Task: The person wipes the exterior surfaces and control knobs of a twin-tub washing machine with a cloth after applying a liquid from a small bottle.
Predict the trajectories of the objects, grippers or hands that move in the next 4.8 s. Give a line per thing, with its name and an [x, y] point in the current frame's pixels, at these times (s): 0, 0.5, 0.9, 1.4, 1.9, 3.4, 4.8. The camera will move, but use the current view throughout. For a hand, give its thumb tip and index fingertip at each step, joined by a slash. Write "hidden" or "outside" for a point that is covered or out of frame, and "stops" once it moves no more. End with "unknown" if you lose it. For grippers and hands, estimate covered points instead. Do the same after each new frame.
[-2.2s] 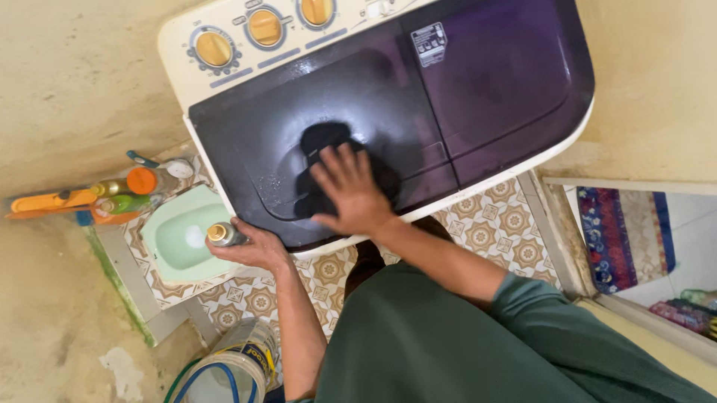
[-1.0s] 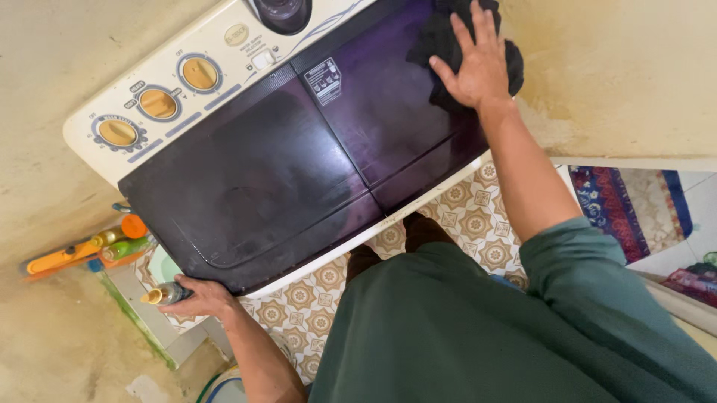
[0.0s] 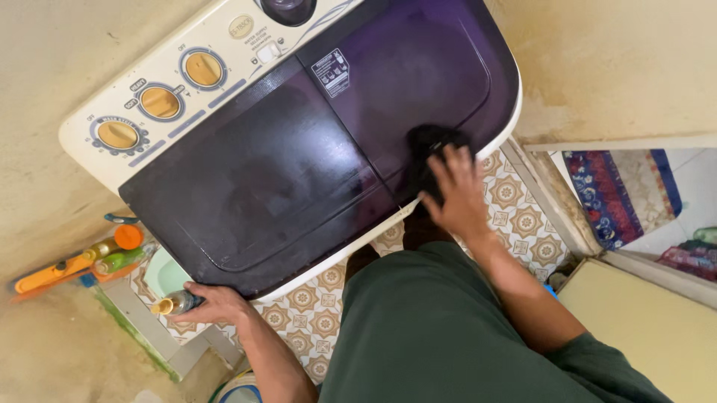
black cloth: [435, 157] [473, 45] outside outside outside [385, 125] [395, 74]
right hand: [421, 194]/[434, 157] [443, 55]/[466, 11] outside [323, 16]/outside [443, 3]/outside [358, 163]/[358, 128] [372, 89]/[366, 59]

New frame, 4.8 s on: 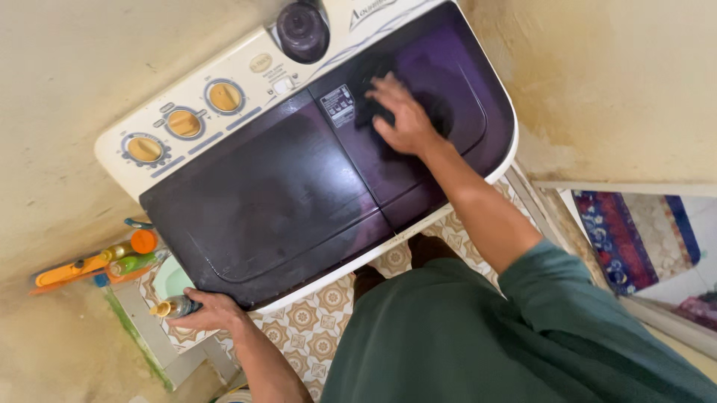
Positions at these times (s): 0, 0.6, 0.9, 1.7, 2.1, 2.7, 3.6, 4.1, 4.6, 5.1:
black cloth: [401, 106] [432, 145] [406, 148] [482, 104] [427, 140] [429, 131] [480, 59] [409, 69] [363, 169] [506, 72]
small bottle with gold top: [175, 307] [179, 298] [178, 299] [184, 295] [184, 296] [182, 295] [184, 297] [189, 293] [185, 297] [194, 293]
left hand: [188, 290]/[165, 308] [190, 282]/[168, 304] [189, 284]/[167, 305] [195, 282]/[172, 305] [194, 283]/[172, 304] [192, 281]/[169, 301] [197, 280]/[174, 295] [198, 279]/[180, 292] [196, 281]/[177, 297] [202, 279]/[183, 294]
right hand: [379, 118]/[375, 91] [477, 89]/[473, 94] [398, 98]/[410, 88] [493, 100]/[524, 71] [458, 153]/[467, 127] [441, 155]/[464, 115] [463, 68]/[470, 39] [379, 88]/[384, 55] [351, 198]/[344, 169] [498, 84]/[509, 59]

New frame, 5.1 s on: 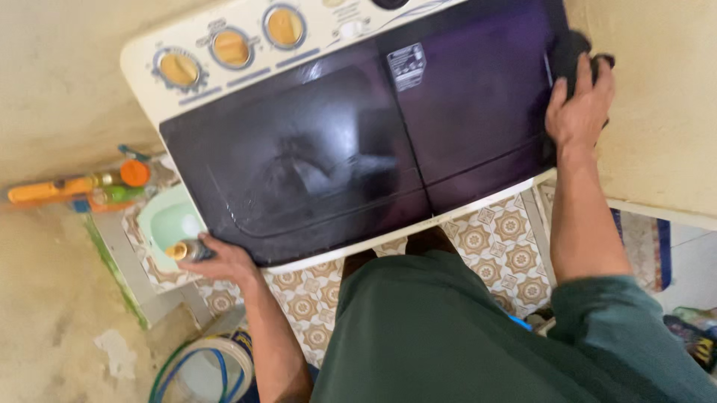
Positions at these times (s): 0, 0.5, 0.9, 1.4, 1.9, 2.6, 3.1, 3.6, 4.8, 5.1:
black cloth: [574, 73] [455, 49] [353, 75] [225, 119] [218, 131] [378, 60] [494, 16] outside [331, 1] [325, 6]
small bottle with gold top: [190, 250] [195, 237] [194, 235] [198, 232] [200, 235] [196, 252] [184, 262] [196, 267] [204, 223] [201, 224]
left hand: [201, 236]/[178, 249] [206, 225]/[178, 237] [202, 224]/[177, 235] [207, 223]/[179, 233] [209, 225]/[183, 235] [208, 238]/[184, 252] [196, 246]/[174, 260] [207, 251]/[181, 266] [216, 209]/[177, 212] [216, 210]/[179, 212]
right hand: [561, 84]/[581, 58] [425, 64]/[434, 36] [320, 92]/[324, 61] [197, 148]/[186, 118] [217, 168]/[201, 141] [360, 90]/[359, 59] [466, 37]/[476, 6] outside [307, 30]/outside [321, 43]/[309, 8]

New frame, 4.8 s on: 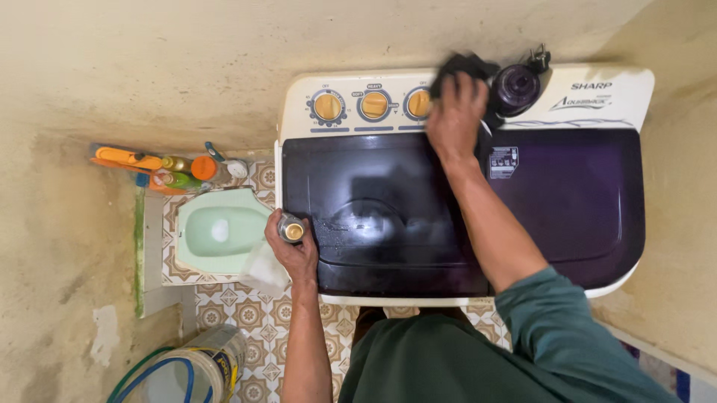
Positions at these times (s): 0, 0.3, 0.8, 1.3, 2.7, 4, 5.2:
black cloth: [465, 90] [462, 92] [476, 147] [516, 117] [446, 156] [457, 147] [364, 92]
small bottle with gold top: [292, 229] [289, 229] [289, 225] [291, 228] [290, 224] [280, 222] [286, 227]
right hand: [435, 104]/[444, 78] [445, 116]/[448, 89] [477, 138]/[488, 136] [496, 117]/[516, 97] [444, 144]/[452, 128] [461, 125]/[464, 106] [329, 80]/[328, 77]

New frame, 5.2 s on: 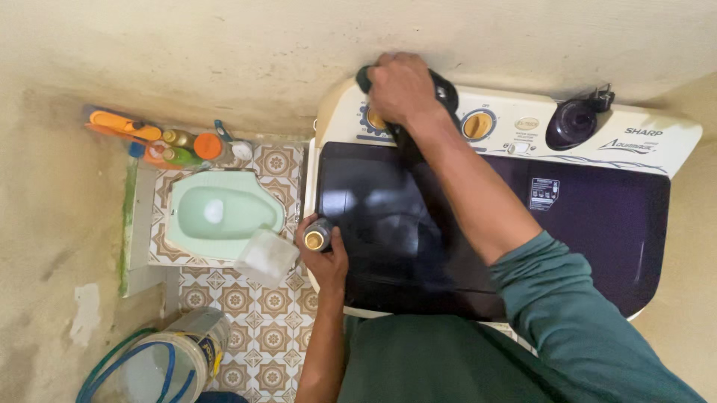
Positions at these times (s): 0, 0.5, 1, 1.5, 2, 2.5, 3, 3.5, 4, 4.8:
black cloth: [414, 103] [422, 122] [514, 133] [414, 111] [360, 130] [365, 109] [357, 140] [386, 162] [374, 134] [397, 180]
right hand: [379, 86]/[377, 81] [412, 95]/[413, 91] [533, 100]/[536, 97] [387, 97]/[380, 81] [302, 148]/[308, 143] [349, 112]/[349, 82] [338, 158]/[328, 144] [371, 166]/[368, 155] [351, 143]/[357, 117] [408, 156]/[413, 146]

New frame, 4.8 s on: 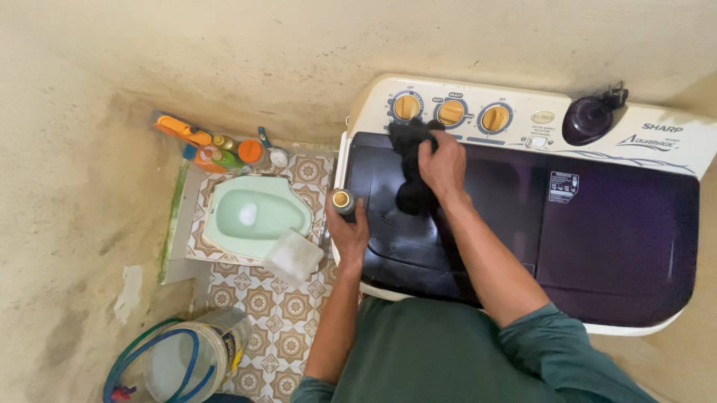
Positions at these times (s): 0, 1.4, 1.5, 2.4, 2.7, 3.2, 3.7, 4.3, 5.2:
black cloth: [414, 162] [421, 148] [426, 150] [421, 144] [420, 148] [418, 144] [417, 140] [407, 137] [411, 147]
right hand: [425, 139]/[430, 131] [409, 153]/[404, 130] [418, 147]/[417, 127] [410, 120]/[420, 102] [409, 122]/[410, 111] [413, 117]/[432, 100] [407, 116]/[407, 107] [417, 112]/[430, 100] [423, 121]/[429, 109]

